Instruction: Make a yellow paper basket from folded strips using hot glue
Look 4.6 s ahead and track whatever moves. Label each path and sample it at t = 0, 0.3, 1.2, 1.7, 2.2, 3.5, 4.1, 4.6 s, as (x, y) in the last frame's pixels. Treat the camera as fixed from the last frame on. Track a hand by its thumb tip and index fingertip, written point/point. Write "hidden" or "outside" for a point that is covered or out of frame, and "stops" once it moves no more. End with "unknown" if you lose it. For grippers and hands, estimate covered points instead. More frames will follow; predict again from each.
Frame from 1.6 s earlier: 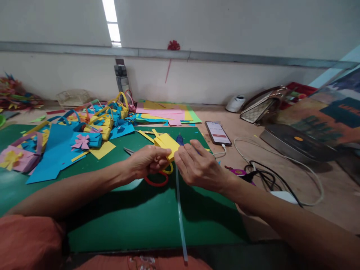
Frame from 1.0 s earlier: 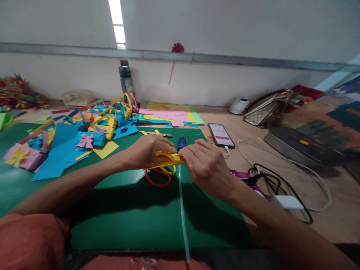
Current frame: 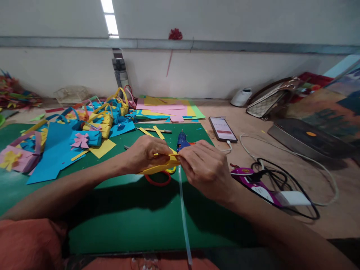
left hand: (170, 154)/(172, 159) (170, 155)/(172, 160) (171, 155)/(168, 163) (176, 162)/(175, 164) (174, 161)/(174, 162) (172, 161)/(169, 162) (175, 159)/(170, 159) (175, 159)/(173, 160)
right hand: (179, 154)/(180, 159) (181, 155)/(180, 159) (183, 162)/(175, 154) (182, 160)/(178, 165) (182, 158)/(176, 163) (179, 159)/(178, 161) (184, 158)/(176, 157) (183, 166)/(175, 160)

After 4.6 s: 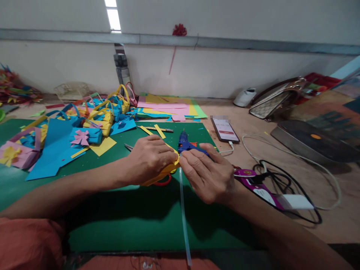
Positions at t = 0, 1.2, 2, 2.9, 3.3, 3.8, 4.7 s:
folded yellow paper basket: (166, 171) (174, 164) (176, 164) (172, 145) (162, 138) (175, 130) (173, 130)
left hand: (177, 160)/(174, 160) (176, 161)/(175, 161) (176, 161)/(177, 160) (175, 159)/(176, 152) (173, 157)/(174, 158) (185, 166)/(189, 160) (159, 117)/(169, 118)
right hand: (185, 167)/(177, 161) (183, 162)/(180, 159) (185, 163)/(180, 157) (190, 157)/(184, 158) (177, 153)/(182, 165) (196, 140)/(198, 150) (185, 146)/(189, 154)

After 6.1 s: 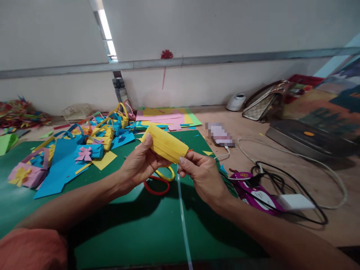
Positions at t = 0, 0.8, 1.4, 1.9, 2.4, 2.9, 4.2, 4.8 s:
folded yellow paper basket: (166, 144) (164, 142) (168, 142) (167, 150) (164, 175) (163, 177) (162, 185) (161, 184)
left hand: (151, 134)/(164, 134) (152, 134)/(166, 134) (159, 139)/(177, 148) (162, 157)/(163, 145) (167, 167)/(172, 159) (169, 165)/(182, 167) (171, 173)/(180, 176) (171, 171)/(179, 173)
right hand: (176, 156)/(179, 161) (179, 150)/(180, 159) (183, 148)/(187, 160) (181, 149)/(185, 160) (173, 159)/(178, 173) (179, 163)/(180, 170) (180, 170)/(182, 177) (179, 171)/(179, 177)

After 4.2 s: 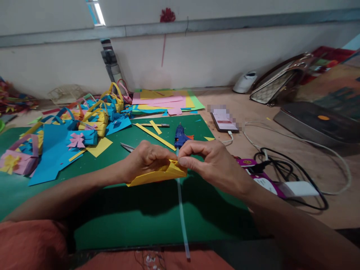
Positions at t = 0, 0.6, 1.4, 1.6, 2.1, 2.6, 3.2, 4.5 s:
folded yellow paper basket: (160, 173) (159, 173) (159, 176) (158, 176) (158, 175) (158, 175) (157, 174) (155, 181)

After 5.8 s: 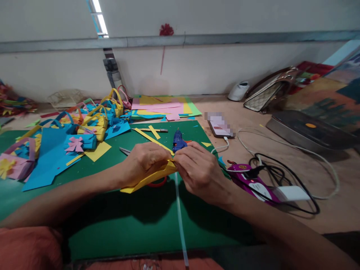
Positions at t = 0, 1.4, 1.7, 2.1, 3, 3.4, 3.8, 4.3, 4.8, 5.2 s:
folded yellow paper basket: (154, 177) (157, 177) (154, 180) (152, 185) (150, 190) (151, 193) (150, 191) stops
right hand: (180, 160)/(174, 167) (175, 160)/(173, 164) (173, 164)/(170, 168) (169, 168)/(168, 174) (168, 170)/(166, 175) (173, 173)/(167, 180) (174, 172)/(168, 179) (170, 168)/(167, 174) (172, 170)/(167, 176) (173, 170)/(169, 178)

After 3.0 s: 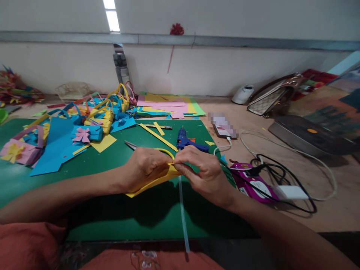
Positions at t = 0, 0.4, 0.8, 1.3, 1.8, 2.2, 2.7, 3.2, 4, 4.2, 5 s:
folded yellow paper basket: (157, 179) (158, 182) (157, 180) (157, 178) (156, 179) (156, 179) (158, 175) (161, 172) stops
left hand: (167, 161)/(171, 166) (167, 165)/(169, 170) (168, 162)/(171, 168) (167, 160)/(175, 163) (169, 160)/(173, 165) (168, 160)/(170, 167) (168, 159)/(175, 166) (166, 157)/(175, 152) (166, 156)/(178, 152) (165, 154)/(173, 156) (168, 158)/(171, 160)
right hand: (176, 162)/(173, 167) (180, 165)/(174, 171) (181, 164)/(175, 170) (178, 160)/(174, 166) (179, 162)/(175, 168) (181, 162)/(176, 170) (182, 161)/(177, 166) (184, 158)/(178, 161) (186, 158)/(177, 162) (185, 163)/(175, 158) (180, 152)/(179, 162)

